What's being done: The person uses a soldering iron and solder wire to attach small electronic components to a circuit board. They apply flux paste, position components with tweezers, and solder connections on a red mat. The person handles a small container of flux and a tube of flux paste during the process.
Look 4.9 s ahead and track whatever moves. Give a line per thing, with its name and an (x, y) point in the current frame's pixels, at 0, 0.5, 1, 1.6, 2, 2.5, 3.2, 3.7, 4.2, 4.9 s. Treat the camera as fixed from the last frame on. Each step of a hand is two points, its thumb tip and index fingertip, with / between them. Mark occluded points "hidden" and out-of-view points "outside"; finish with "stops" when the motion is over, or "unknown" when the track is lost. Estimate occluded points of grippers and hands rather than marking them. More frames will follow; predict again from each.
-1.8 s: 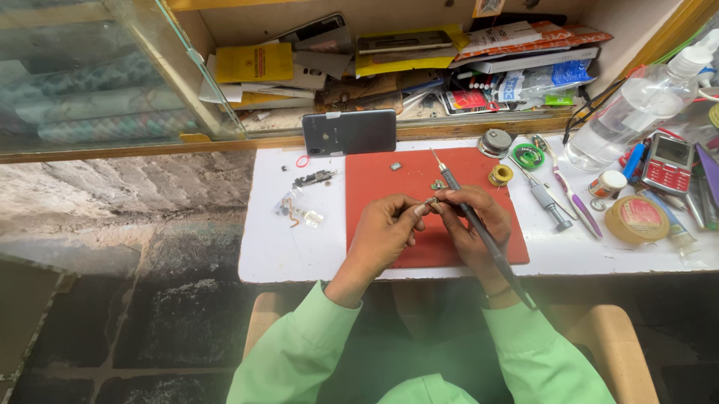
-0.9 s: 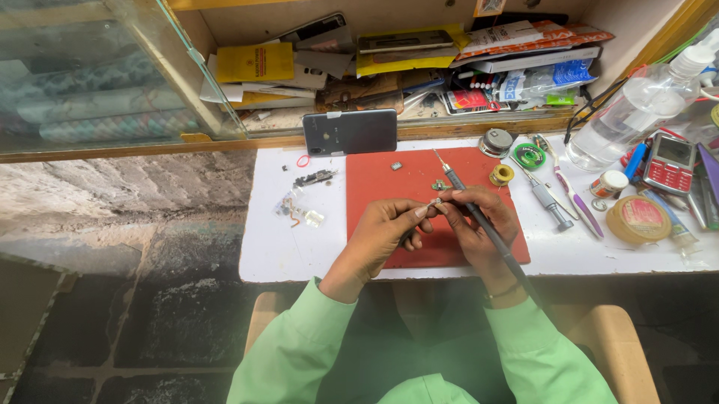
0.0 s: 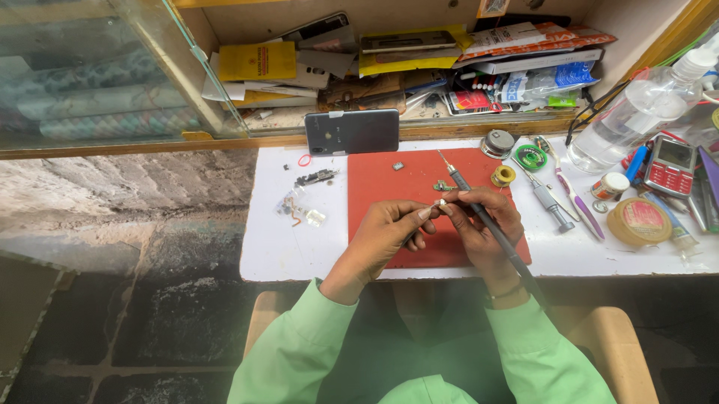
black soldering iron: (490, 223) (482, 226) (481, 228) (516, 240) (507, 268) (526, 242) (535, 201) (512, 220) stops
metal tweezers: (416, 228) (417, 225) (416, 225) (406, 221) (406, 224) (405, 225) (406, 222) (405, 222) (405, 223) (397, 222)
tiny metal connector: (439, 203) (437, 204) (435, 204) (423, 205) (423, 208) (423, 207) (421, 206) (419, 205) (420, 203) (411, 200)
small pointed metal blade: (443, 203) hidden hidden (468, 209) stops
left hand: (426, 211)/(437, 215) (426, 212)/(436, 216) (425, 211)/(436, 215) (413, 210)/(421, 218) (412, 213)/(420, 222) (412, 214)/(420, 221) (413, 212)/(420, 220) (411, 210)/(418, 218) (410, 209)/(418, 218) (402, 208)/(409, 216)
right hand: (450, 209)/(464, 194) (445, 209)/(457, 195) (444, 211)/(454, 196) (499, 226)/(498, 211) (490, 254)/(486, 236) (517, 229)/(507, 223) (507, 182)/(486, 196) (516, 231)/(528, 217) (627, 191)/(631, 183) (605, 195)/(622, 175)

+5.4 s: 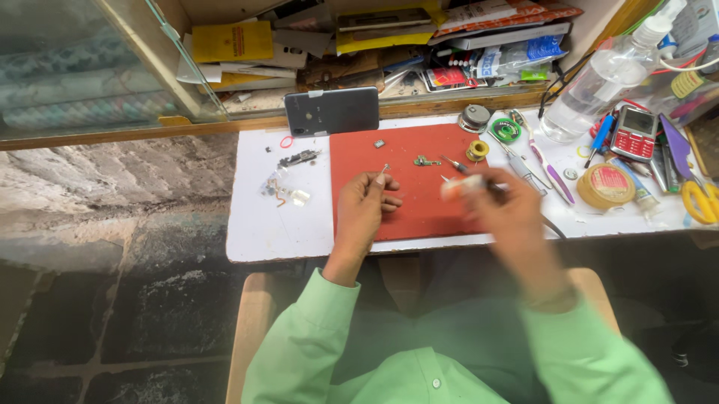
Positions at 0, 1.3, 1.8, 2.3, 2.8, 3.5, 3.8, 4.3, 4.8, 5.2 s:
small pointed metal blade: (445, 178) (445, 178) (445, 178) (445, 178) (445, 178) (436, 191) (432, 197) (425, 208) (421, 213) (419, 217)
small white paste jar with orange label: (463, 189) (392, 205) (398, 205) (397, 210) (386, 197) (387, 207) (390, 208) (395, 210) (397, 214) (399, 214)
round white jar lid: (475, 184) (396, 205) (404, 205) (402, 212) (550, 157) (547, 162) stops
right hand: (472, 185)/(468, 175) (407, 225)/(391, 198) (416, 221)/(393, 208) (402, 223)/(391, 199) (544, 154)/(561, 149) (454, 191)/(454, 196) (445, 190)/(450, 194) (433, 213)/(428, 204) (416, 219)/(409, 210) (425, 220)/(420, 215)

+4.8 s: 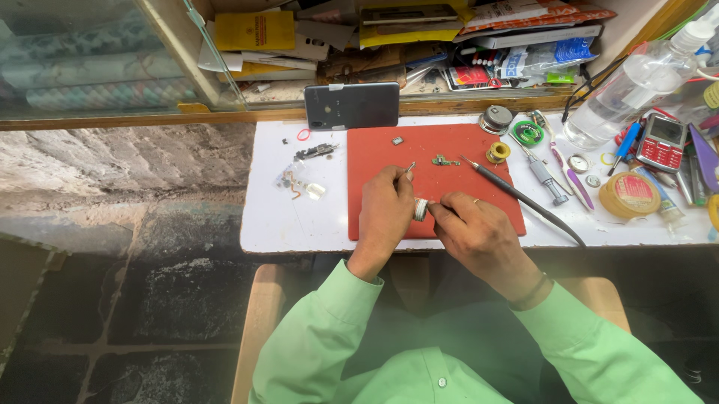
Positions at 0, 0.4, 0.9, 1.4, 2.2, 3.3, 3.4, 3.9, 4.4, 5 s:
metal tweezers: (406, 176) (408, 176) (410, 192) (412, 193) (413, 195) (410, 192) (410, 192) (408, 189) stops
tiny metal connector: (413, 164) (416, 164) (423, 177) (426, 180) (427, 181) (425, 177) (423, 177) stops
small pointed metal blade: (445, 210) (442, 214) (453, 193) (440, 182) (435, 182) (481, 168) hidden hidden hidden hidden
left hand: (406, 174)/(409, 180) (410, 179)/(414, 187) (414, 183)/(421, 193) (418, 185)/(425, 194) (418, 186)/(425, 194) (415, 184)/(423, 192) stops
right hand: (439, 215)/(433, 206) (448, 217)/(442, 211) (460, 198)/(457, 193) (445, 190)/(446, 179) (441, 191)/(443, 183) (487, 180)/(490, 175) (529, 165)/(530, 164) (551, 167)/(553, 159) (526, 149)/(529, 143) (410, 224)/(417, 180)

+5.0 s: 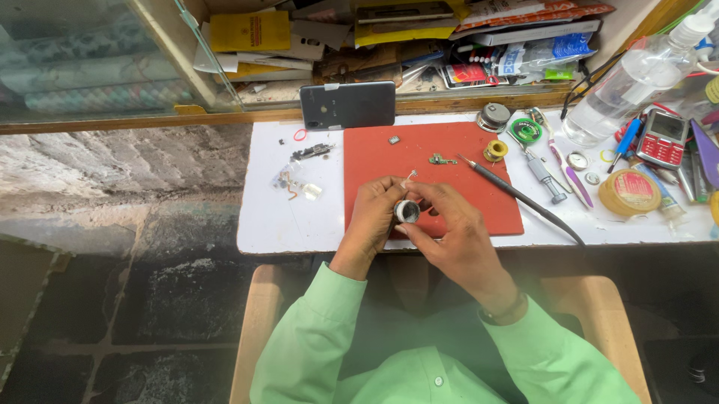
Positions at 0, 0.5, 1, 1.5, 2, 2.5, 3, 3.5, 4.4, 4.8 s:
tiny metal connector: (413, 173) (403, 158) (403, 147) stops
small pointed metal blade: hidden hidden hidden hidden hidden (525, 149) hidden hidden hidden (500, 131)
small white paste jar with orange label: (407, 211) (574, 138) (584, 143) (595, 143) (599, 148) stops
left hand: (403, 183)/(412, 190) (395, 169)/(404, 174) (394, 159)/(405, 164) stops
right hand: (401, 227)/(407, 182) (565, 146)/(598, 115) (584, 148)/(602, 138) (587, 148)/(610, 136) (599, 151)/(619, 140) (528, 157)/(533, 149) (626, 182)/(631, 175) (553, 163)/(555, 152) (543, 133)/(534, 125) (510, 129)/(514, 123)

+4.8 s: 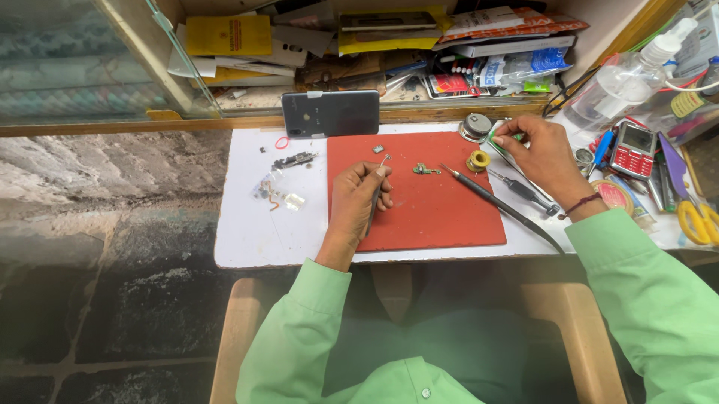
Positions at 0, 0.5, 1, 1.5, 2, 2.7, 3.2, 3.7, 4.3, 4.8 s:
small pointed metal blade: (485, 141) (480, 143) (475, 145) (470, 147) (467, 148) (466, 147) (468, 146) (424, 171) (397, 164) (396, 163)
yellow solder wire spool: (477, 162) (476, 160) (504, 153) hidden hidden hidden hidden (500, 158) stops
right hand: (496, 140)/(499, 134) (480, 147)/(481, 140) (493, 157)/(494, 145) (476, 150)/(474, 145) (475, 151)/(474, 149) (475, 150)/(473, 147) (480, 150)/(476, 144) (433, 179)/(433, 174) (403, 170)/(407, 166) (402, 171)/(405, 165)

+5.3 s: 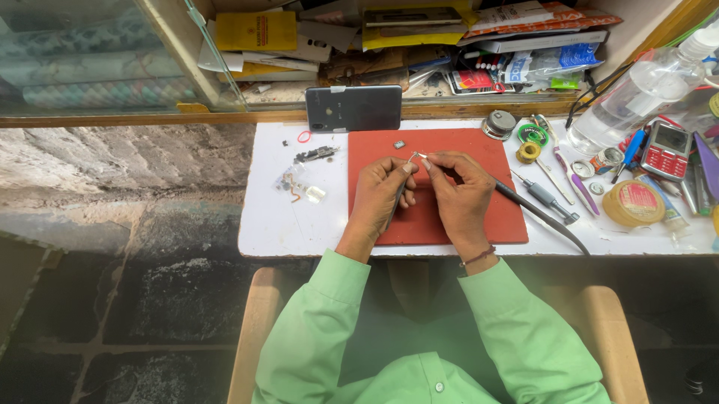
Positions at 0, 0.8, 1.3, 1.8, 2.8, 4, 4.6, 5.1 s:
black soldering iron: (509, 193) (509, 193) (514, 193) (569, 193) (611, 275) (524, 202) (509, 201) (503, 198)
metal tweezers: (401, 185) (401, 184) (402, 184) (402, 182) (402, 183) (407, 199) stops
tiny metal connector: (415, 154) (414, 153) (414, 154) (414, 151) (415, 153) (430, 172) stops
small pointed metal blade: (421, 156) (506, 144) hidden hidden hidden hidden hidden hidden
left hand: (407, 164)/(415, 172) (408, 163)/(414, 172) (407, 164)/(413, 171) (407, 162)/(413, 169) (409, 164)/(415, 170) (421, 180)/(423, 188) stops
right hand: (428, 163)/(431, 157) (512, 143)/(516, 139) (512, 193)/(522, 186) (551, 188)/(553, 178) (613, 262)/(588, 238) (483, 211)/(490, 199) (488, 199)/(492, 197) (482, 200)/(486, 194)

